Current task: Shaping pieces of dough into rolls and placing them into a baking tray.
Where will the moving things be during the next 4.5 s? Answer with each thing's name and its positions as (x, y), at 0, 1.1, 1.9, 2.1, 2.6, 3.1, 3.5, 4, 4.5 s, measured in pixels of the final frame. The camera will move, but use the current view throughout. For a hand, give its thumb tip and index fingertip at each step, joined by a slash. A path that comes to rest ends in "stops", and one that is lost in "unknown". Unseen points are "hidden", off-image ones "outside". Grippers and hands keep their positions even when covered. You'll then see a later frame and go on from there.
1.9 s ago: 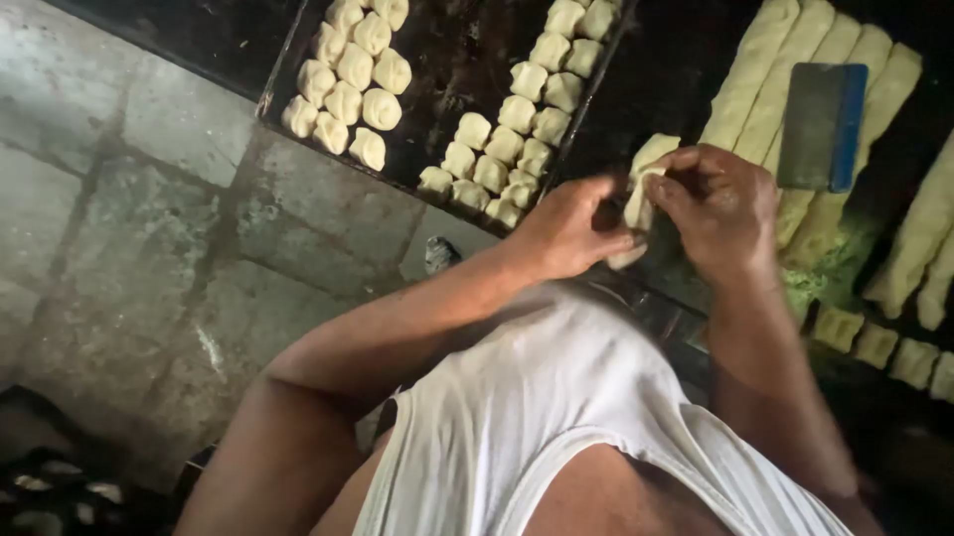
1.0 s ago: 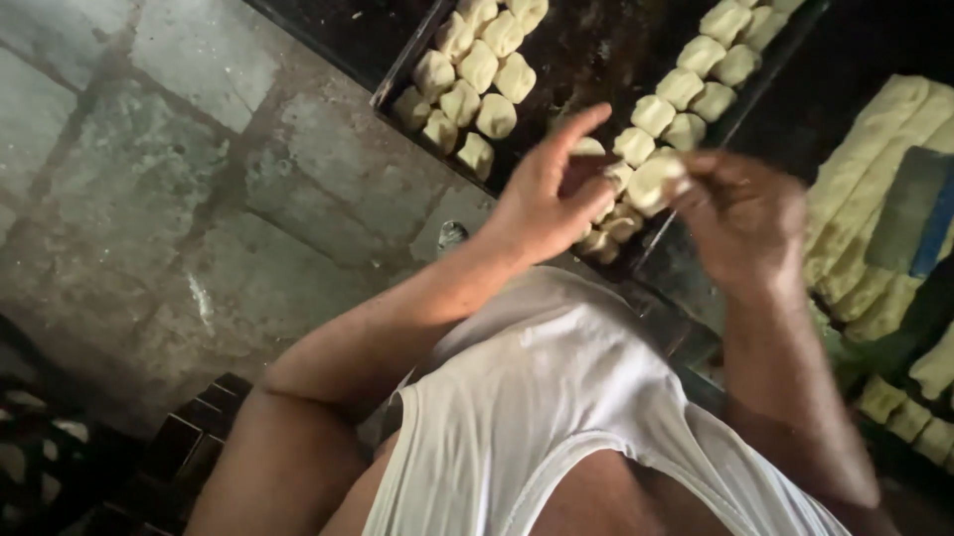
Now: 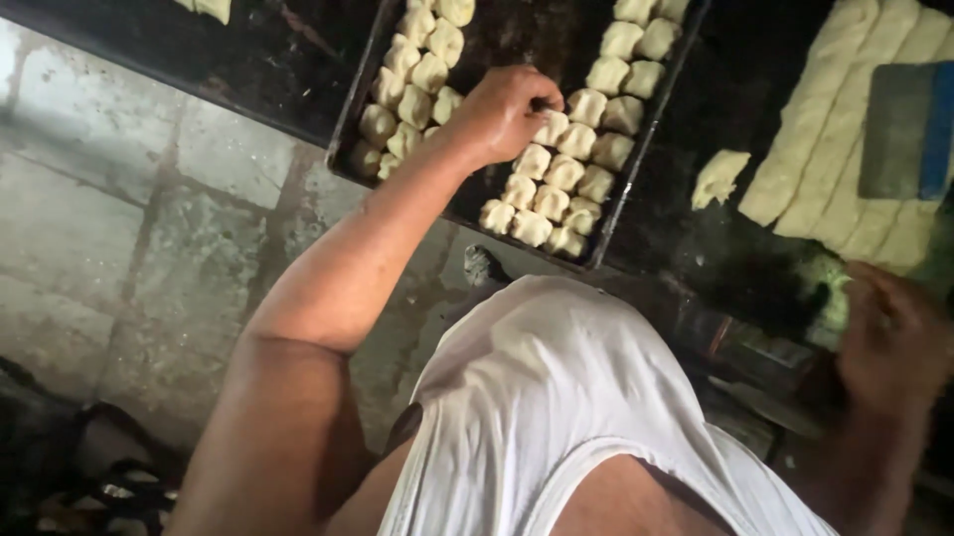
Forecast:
small dough piece: (550, 128) (620, 130) stops
small dough piece: hidden (812, 292) (834, 204) (840, 213) (864, 231) (863, 265) (804, 233) (715, 82) (606, 89)
left hand: (550, 115)/(555, 103) (771, 280)/(768, 266) (789, 212)/(796, 196) (824, 235)/(814, 214) (820, 212)/(826, 204) (807, 267)/(819, 254) (748, 222)/(749, 211) (618, 117)/(618, 58) (597, 83)/(605, 71)
right hand: (863, 288)/(856, 282) (802, 274)/(804, 257) (826, 197)/(836, 186) (825, 203)/(842, 180) (820, 241)/(843, 228) (838, 227)/(866, 217) (774, 228)/(778, 207) (730, 63)/(721, 68) (812, 172)/(801, 159)

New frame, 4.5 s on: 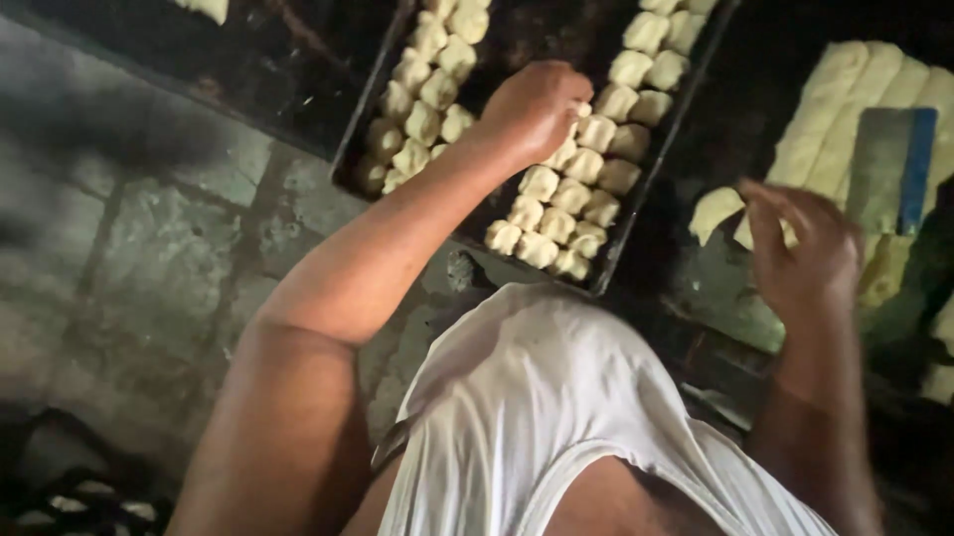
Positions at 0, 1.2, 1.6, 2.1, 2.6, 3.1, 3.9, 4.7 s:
small dough piece: (578, 112) (700, 159) stops
small dough piece: hidden (758, 212) (798, 207) (763, 257) (793, 274) (814, 293) (735, 275) (675, 215)
dough scrap: (715, 211) (762, 230) (754, 256) (745, 285) hidden hidden hidden hidden
left hand: (576, 109)/(584, 98) (753, 227)/(751, 200) (786, 223)/(788, 197) (743, 252)/(752, 238) (767, 285)/(782, 278) (806, 283)/(803, 273) (718, 287)/(696, 281) (666, 205)/(673, 187)
right hand: (761, 204)/(752, 191) (774, 257)/(797, 248) (752, 275)/(768, 257) (768, 327)/(759, 316) (795, 273)/(832, 276) (788, 295)/(807, 294) (759, 294)/(763, 251) (694, 224)/(711, 238)

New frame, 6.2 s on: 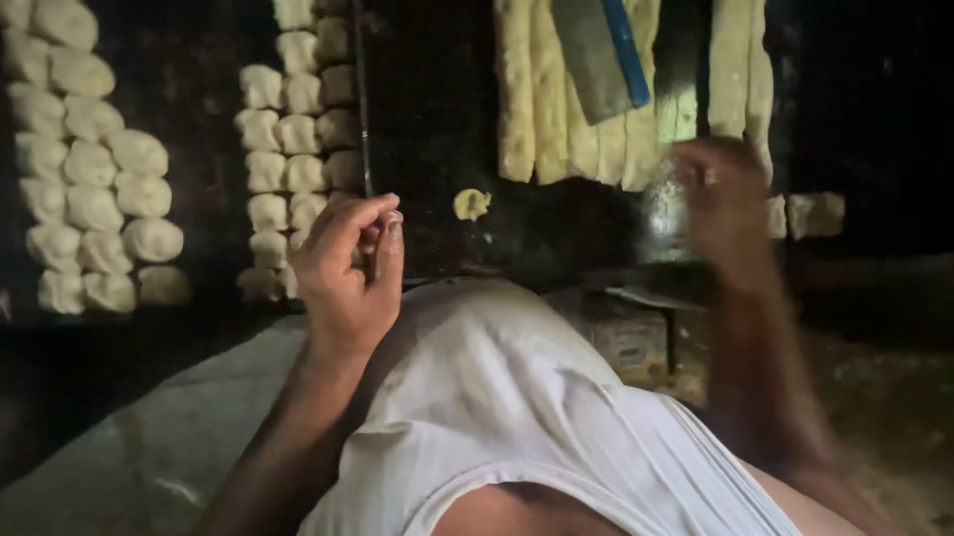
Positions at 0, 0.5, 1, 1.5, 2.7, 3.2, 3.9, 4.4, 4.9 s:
small dough piece: (775, 217) (694, 233) (387, 186) (472, 209) (399, 215) (364, 241) (147, 198) (149, 87) (386, 117)
left hand: (395, 220)/(392, 197) (541, 258)/(537, 226) (398, 206)/(394, 164) (496, 233)/(487, 218) (418, 215)/(398, 221) (402, 213)/(407, 178) (258, 193)/(198, 134) (268, 56)/(250, 30) (209, 28)/(206, 2)
right hand: (680, 172)/(673, 155) (711, 234)/(727, 229) (489, 214)/(489, 199) (489, 191)/(487, 161) (459, 176)/(451, 143) (430, 231)/(415, 214) (282, 78)/(274, 83) (438, 111)/(426, 116) (762, 251)/(763, 242)

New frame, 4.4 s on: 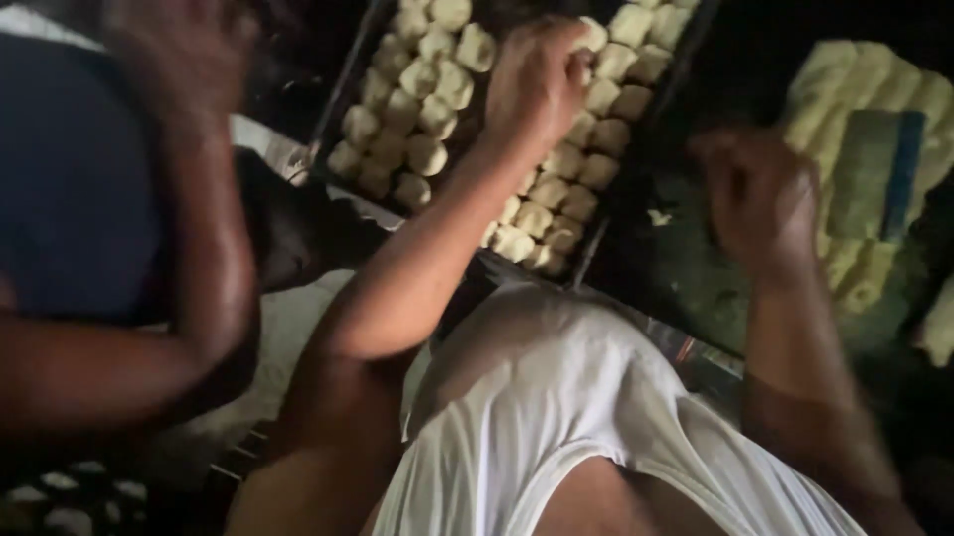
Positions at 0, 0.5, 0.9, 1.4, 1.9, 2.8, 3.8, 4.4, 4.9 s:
small dough piece: (590, 36) (635, 33) stops
small dough piece: hidden hidden outside (837, 356) (831, 340) (662, 263) hidden hidden (625, 2)
left hand: (581, 51)/(583, 27) (541, 14)/outside (767, 252)/(776, 228) (843, 346)/(855, 346) (873, 385)/(854, 357) (658, 272)/(665, 251) (599, 178)/(598, 152) (636, 210)/(642, 192) (806, 301)/(821, 282)
right hand: (721, 149)/(704, 149) (944, 415)/(948, 407) outside (812, 395)/(874, 359) (847, 344)/(846, 314) (674, 280)/(691, 267) outside (835, 112)/(833, 104) outside

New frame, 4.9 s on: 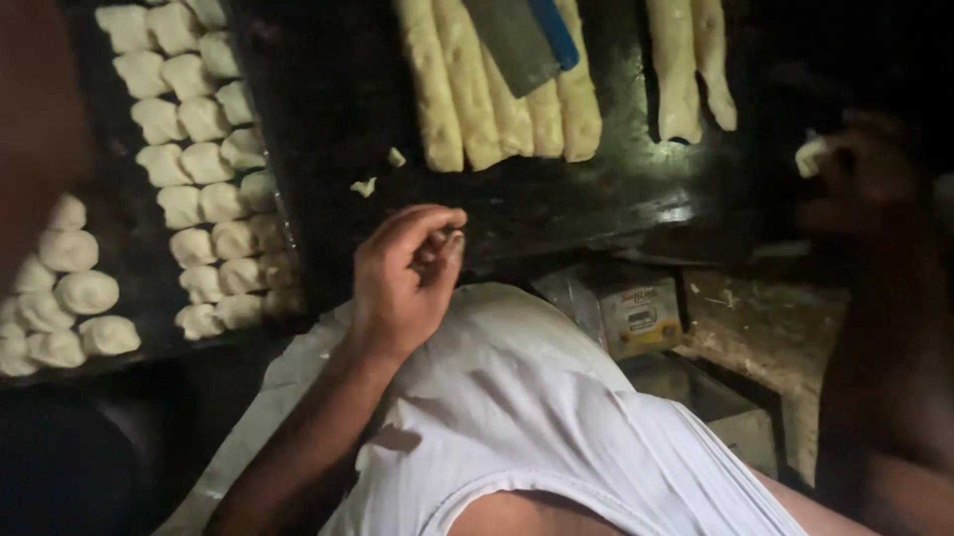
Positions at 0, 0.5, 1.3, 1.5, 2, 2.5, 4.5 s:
small dough piece: (812, 155) (613, 207) (467, 200) (507, 201) (434, 193) (446, 210) hidden
left hand: (458, 237)/(457, 213) (618, 222)/(620, 207) (471, 214)/(464, 191) (501, 211)/(501, 189) (439, 200)/(457, 205) (452, 231)/(439, 226) (52, 308)/(18, 288)
right hand: (806, 167)/(810, 148) (669, 206)/(667, 193) (663, 248)/(654, 238) (551, 199)/(541, 180) (455, 228)/(446, 200) (467, 189)/(454, 162) outside

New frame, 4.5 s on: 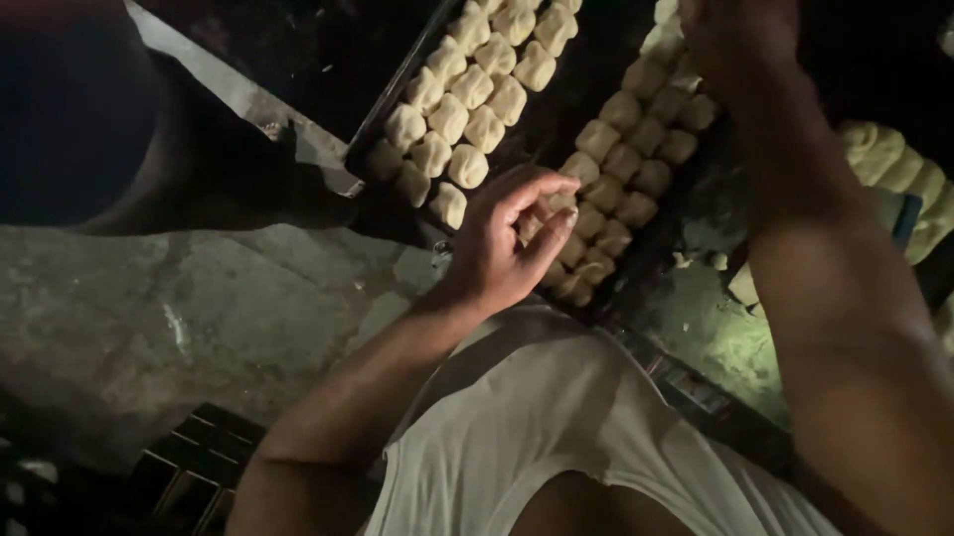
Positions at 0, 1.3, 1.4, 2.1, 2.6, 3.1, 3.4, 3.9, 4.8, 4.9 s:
blue-handled dough scraper: (894, 216) (894, 216) (894, 216) (894, 216) (894, 216) (894, 216) (894, 216) (894, 216) (886, 269) (855, 347)
long dough strip: hidden (895, 361) (844, 439) (883, 482) (895, 478) (897, 495) (906, 491) (899, 461) (927, 459) (927, 459)
left hand: (569, 210)/(571, 183) (842, 392)/(886, 346) (831, 368)/(897, 352) (833, 458)/(814, 426) (824, 427)/(805, 424) (783, 409)/(773, 409) (774, 397)/(764, 386) (721, 339)/(737, 320) (712, 349)/(724, 328) (712, 339)/(727, 319)
right hand: (697, 2)/(714, 6) (913, 400)/outside (896, 504)/(928, 475) (921, 528)/(939, 511) (860, 488)/(897, 476) (803, 462)/(839, 447) (777, 436)/(821, 418) (716, 388)/(764, 358) (888, 263)/(938, 246) (860, 344)/(892, 338)

